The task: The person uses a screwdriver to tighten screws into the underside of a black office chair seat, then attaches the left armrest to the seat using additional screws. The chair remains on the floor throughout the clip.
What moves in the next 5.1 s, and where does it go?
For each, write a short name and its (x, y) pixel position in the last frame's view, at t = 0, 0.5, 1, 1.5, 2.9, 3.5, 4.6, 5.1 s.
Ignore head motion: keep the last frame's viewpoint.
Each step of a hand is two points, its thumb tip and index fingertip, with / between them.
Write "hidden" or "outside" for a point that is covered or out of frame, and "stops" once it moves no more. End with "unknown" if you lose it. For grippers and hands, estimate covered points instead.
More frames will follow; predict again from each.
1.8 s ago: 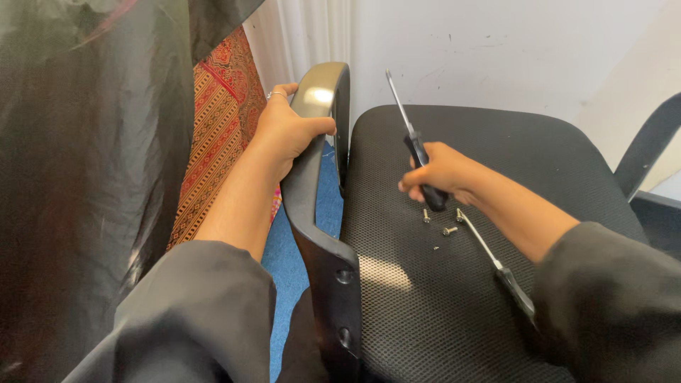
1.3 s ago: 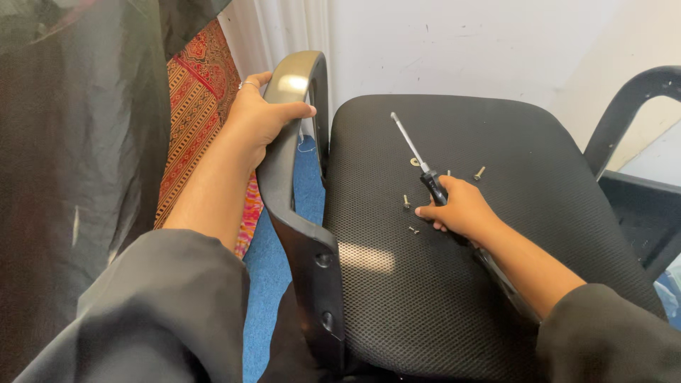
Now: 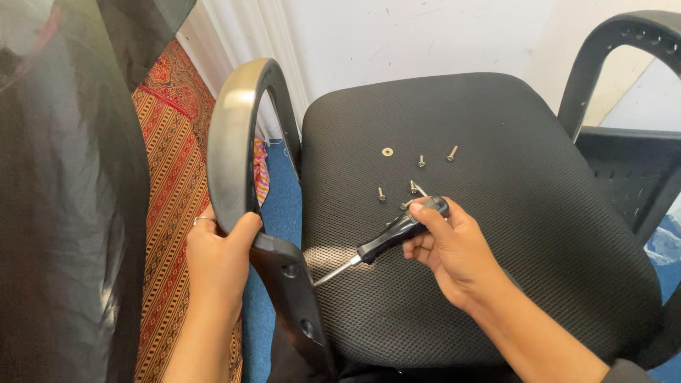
black-handled screwdriver: (381, 245) (371, 200) (378, 197) (369, 192) (363, 191) (361, 191) (367, 198) (370, 193)
left hand: (253, 218)/(246, 209) (375, 220)/(370, 218) (371, 208)/(379, 180) (361, 199)/(365, 190) (358, 211)/(360, 192) (354, 209)/(358, 192) (362, 215)/(366, 199) (363, 213)/(368, 193)
right hand: (414, 206)/(411, 211) (410, 178)/(400, 189) (408, 176)/(396, 189) (399, 175)/(398, 189) (427, 169)/(418, 167) (426, 171)/(418, 171) (409, 207)/(407, 180) (426, 184)/(422, 178)

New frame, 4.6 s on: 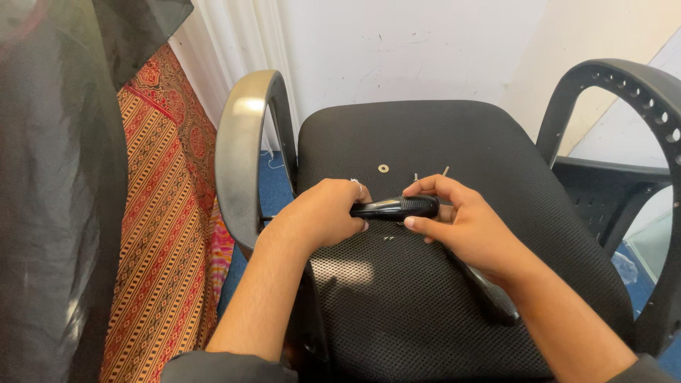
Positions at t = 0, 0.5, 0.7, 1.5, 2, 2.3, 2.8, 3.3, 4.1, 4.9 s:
black-handled screwdriver: (368, 211) (370, 206) (368, 203) (374, 196) (373, 193) (370, 193) (370, 194) (369, 188) (369, 196) (369, 199)
left hand: (363, 227)/(366, 212) (363, 225)/(368, 205) (367, 223)/(366, 205) (376, 210)/(369, 196) (371, 212)/(371, 191) (371, 210)/(369, 190) (371, 213)/(369, 194) (370, 205)/(368, 187) (372, 215)/(369, 198) (373, 221)/(364, 206)
right hand: (410, 220)/(407, 194) (425, 198)/(420, 193) (422, 209)/(418, 187) (427, 198)/(416, 172) (428, 192)/(423, 172) (434, 174)/(423, 163) (425, 187)/(418, 170) (416, 172)/(414, 172) (423, 191)/(413, 179) (419, 206)/(413, 182)

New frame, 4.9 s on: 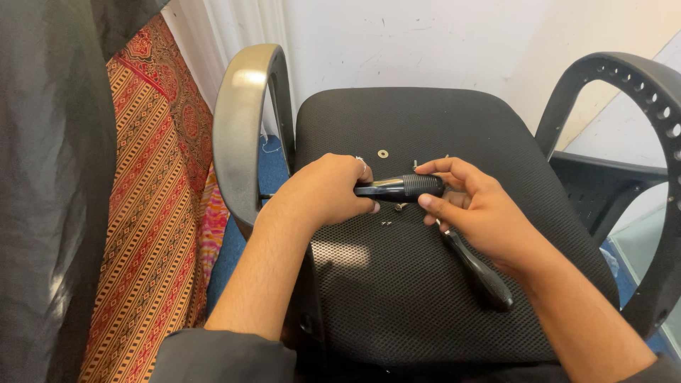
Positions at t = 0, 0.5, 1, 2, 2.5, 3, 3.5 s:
right hand: (422, 199)/(415, 174) (424, 182)/(421, 183) (434, 179)/(426, 185) (426, 211)/(424, 185) (430, 197)/(423, 183) (428, 192)/(424, 193) (431, 196)/(429, 187)

